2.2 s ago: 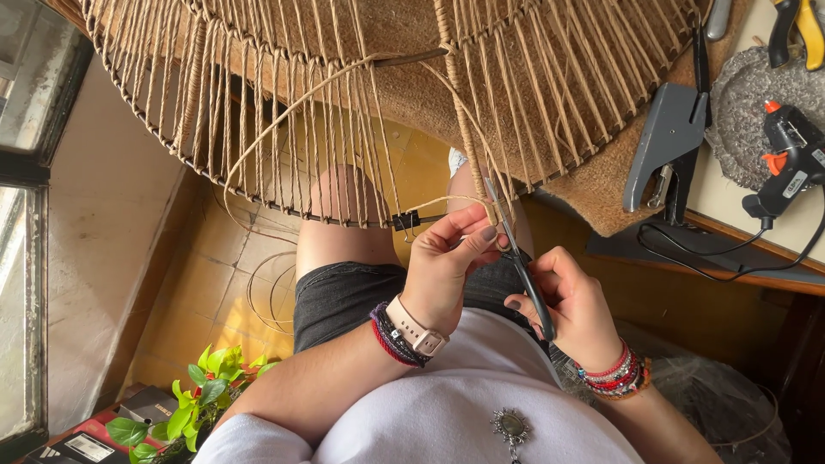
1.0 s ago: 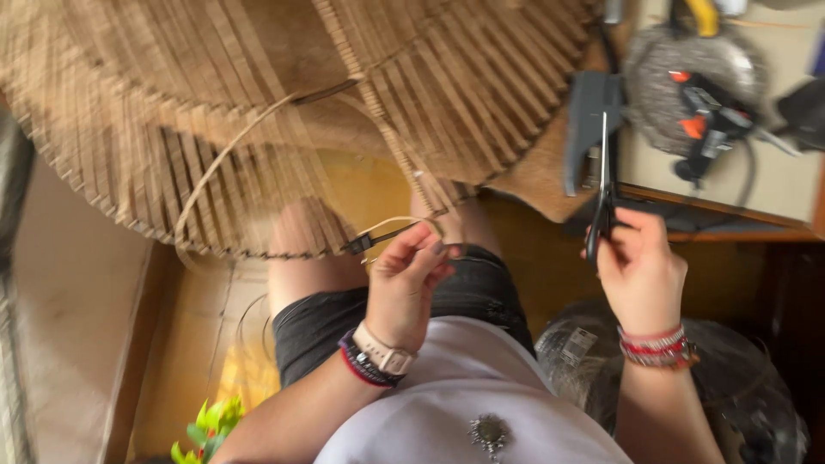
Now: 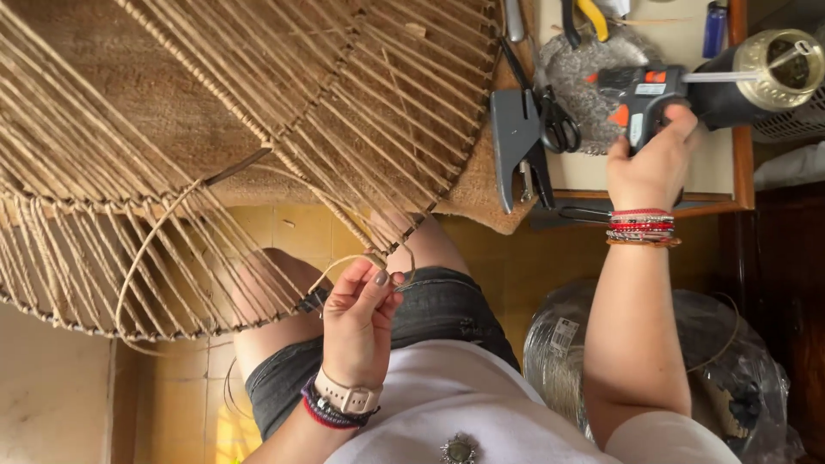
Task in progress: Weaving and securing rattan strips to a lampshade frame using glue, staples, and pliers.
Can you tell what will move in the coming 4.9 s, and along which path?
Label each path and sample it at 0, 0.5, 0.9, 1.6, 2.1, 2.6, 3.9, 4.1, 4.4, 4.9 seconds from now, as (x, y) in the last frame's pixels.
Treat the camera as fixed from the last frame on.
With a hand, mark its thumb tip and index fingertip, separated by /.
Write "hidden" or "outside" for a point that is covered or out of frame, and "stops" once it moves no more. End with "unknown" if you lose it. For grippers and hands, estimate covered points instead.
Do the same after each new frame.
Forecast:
black and orange glue gun: (647, 95) (651, 137) (522, 226) (444, 252) (458, 236) (443, 267) (435, 270) (438, 268) (438, 270) (440, 274)
right hand: (624, 140)/(668, 114) (648, 176)/(663, 123) (564, 221)/(554, 181) (467, 244)/(471, 210) (467, 257)/(461, 241) (458, 278)/(480, 296) (446, 279)/(458, 266) (450, 279)/(462, 262) (448, 280)/(465, 268) (452, 287)/(463, 271)

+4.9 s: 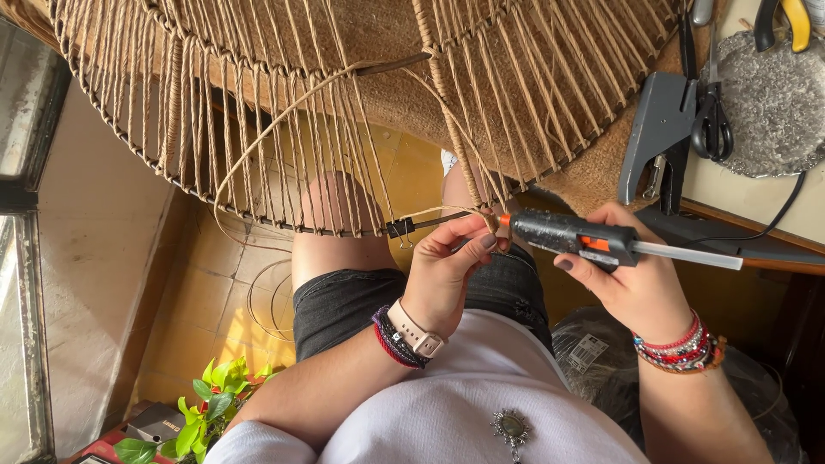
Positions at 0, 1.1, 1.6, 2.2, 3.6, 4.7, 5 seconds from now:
black and orange glue gun: (580, 238) (577, 243) (578, 240) (582, 228) (773, 152) stops
loose tan rattan strand: (481, 214) (480, 214) (483, 215) (484, 217) (487, 232) (481, 247) (478, 240)
left hand: (492, 242)/(486, 221) (491, 242)/(488, 222) (492, 243)/(490, 223) (494, 243)/(496, 222) (480, 236)/(479, 223) (472, 230)/(474, 222) (463, 224)/(461, 185)
right hand: (562, 259)/(577, 248) (560, 265)/(582, 250) (560, 261)/(581, 246) (566, 253)/(586, 237) (497, 241)/(504, 246) (491, 256)/(499, 259) (489, 250)/(498, 255)

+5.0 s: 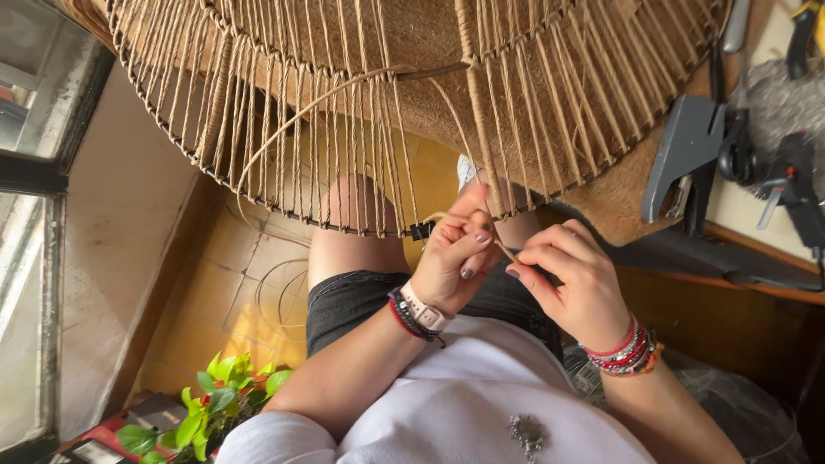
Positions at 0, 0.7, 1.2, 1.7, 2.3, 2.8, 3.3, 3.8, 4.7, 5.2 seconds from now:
loose tan rattan strand: (503, 249) (481, 266) (431, 168) outside (365, 19) (393, 11) (390, 110) (394, 144) (376, 55) (380, 111)
black binder clip: (420, 231) (420, 231) (420, 231) (420, 231) (420, 231) (420, 231) (426, 243) (505, 258) hidden hidden
left hand: (488, 232)/(489, 194) (459, 222)/(469, 278) (357, 123)/(322, 81) (234, 6)/outside (345, 32)/(351, 32) (402, 64)/(392, 81) (392, 60)/(389, 58) (396, 88)/(396, 93) (348, 44)/(354, 53) (403, 196)/(388, 209)
right hand: (514, 259)/(522, 264) (495, 257)/(494, 259) (456, 184)/(455, 178) (410, 48)/(409, 7) outside outside (427, 262)/(431, 249) (514, 281)/(513, 279) (404, 82)/(394, 67) (405, 87)/(396, 86)

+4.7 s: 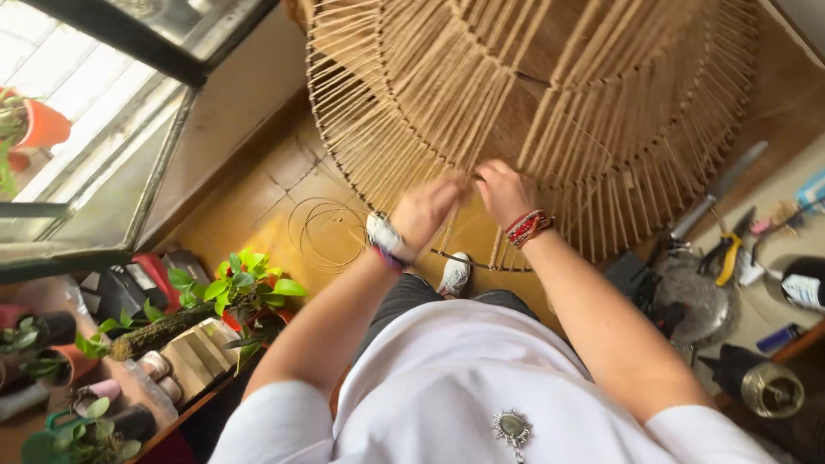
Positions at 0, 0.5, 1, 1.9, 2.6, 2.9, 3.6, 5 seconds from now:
loose tan rattan strand: (469, 180) (457, 199) (474, 190) (496, 199) (503, 69) (526, 86) (530, 199) (492, 236)
left hand: (460, 197)/(460, 198) (449, 259)/(440, 260) (510, 228)/(503, 222) (534, 91)/(523, 103) (468, 71)/(467, 99) (502, 78)/(489, 104) (479, 203)/(482, 231) (493, 209)/(482, 242)
right hand: (477, 184)/(476, 172) (477, 181)/(472, 177) (480, 174)/(475, 184) (500, 116)/(498, 121) (546, 91)/(523, 119) (525, 101)/(528, 73) (633, 125)/(595, 135) (496, 290)/(501, 296)

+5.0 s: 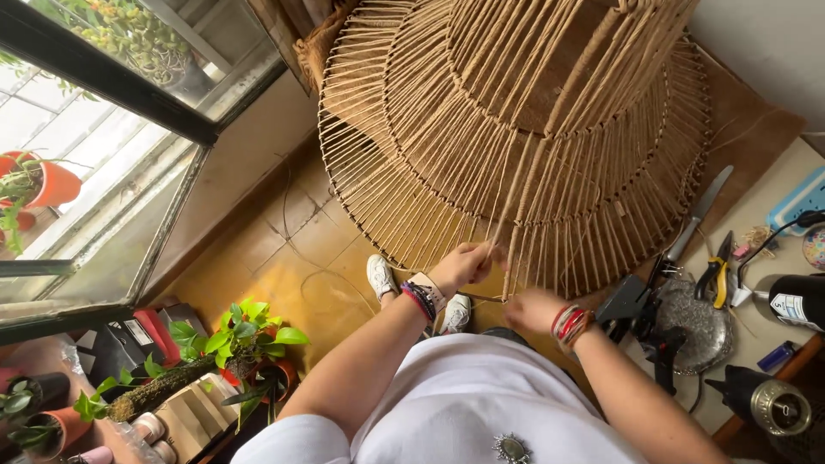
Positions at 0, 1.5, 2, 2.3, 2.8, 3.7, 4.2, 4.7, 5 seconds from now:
loose tan rattan strand: (500, 264) (463, 240) (483, 267) (479, 268) (464, 293) (488, 244) (482, 291) (491, 273) (507, 298)
left hand: (500, 238)/(493, 269) (449, 235)/(454, 226) (451, 237)/(461, 252) (443, 225)/(443, 244) (482, 248)/(454, 270) (488, 256)/(480, 271) (474, 254)/(495, 254) (471, 248)/(470, 274) (470, 249)/(466, 276)
right hand: (507, 316)/(511, 322) (485, 253)/(482, 248) (517, 261)/(510, 256) (471, 338)/(471, 342) (481, 298)/(493, 284) (516, 193)/(498, 202) (496, 278)/(494, 294) (498, 309)/(500, 305) (523, 316)/(528, 311)

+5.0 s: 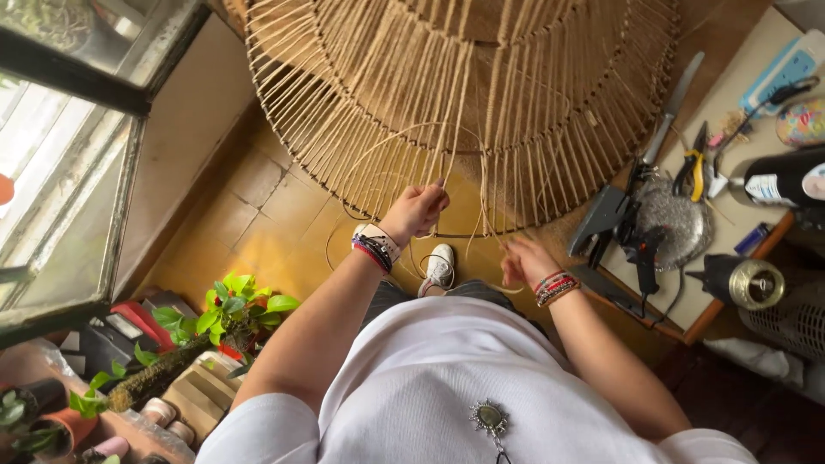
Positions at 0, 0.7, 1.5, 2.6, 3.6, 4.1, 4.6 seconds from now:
loose tan rattan strand: (487, 226) (515, 239) (479, 231) (437, 187) (444, 191) (493, 70) (475, 171)
left hand: (442, 179)/(441, 209) (458, 190)/(451, 211) (462, 208)/(440, 225) (445, 177)/(437, 197) (436, 199)/(420, 200) (447, 190)/(436, 202) (450, 196)/(433, 207)
right hand: (507, 242)/(511, 237) (583, 301)/(588, 297) (491, 277)/(492, 282) (478, 166)/(458, 172) (492, 178)/(488, 169) (505, 131)/(483, 126) (532, 84)/(513, 101)

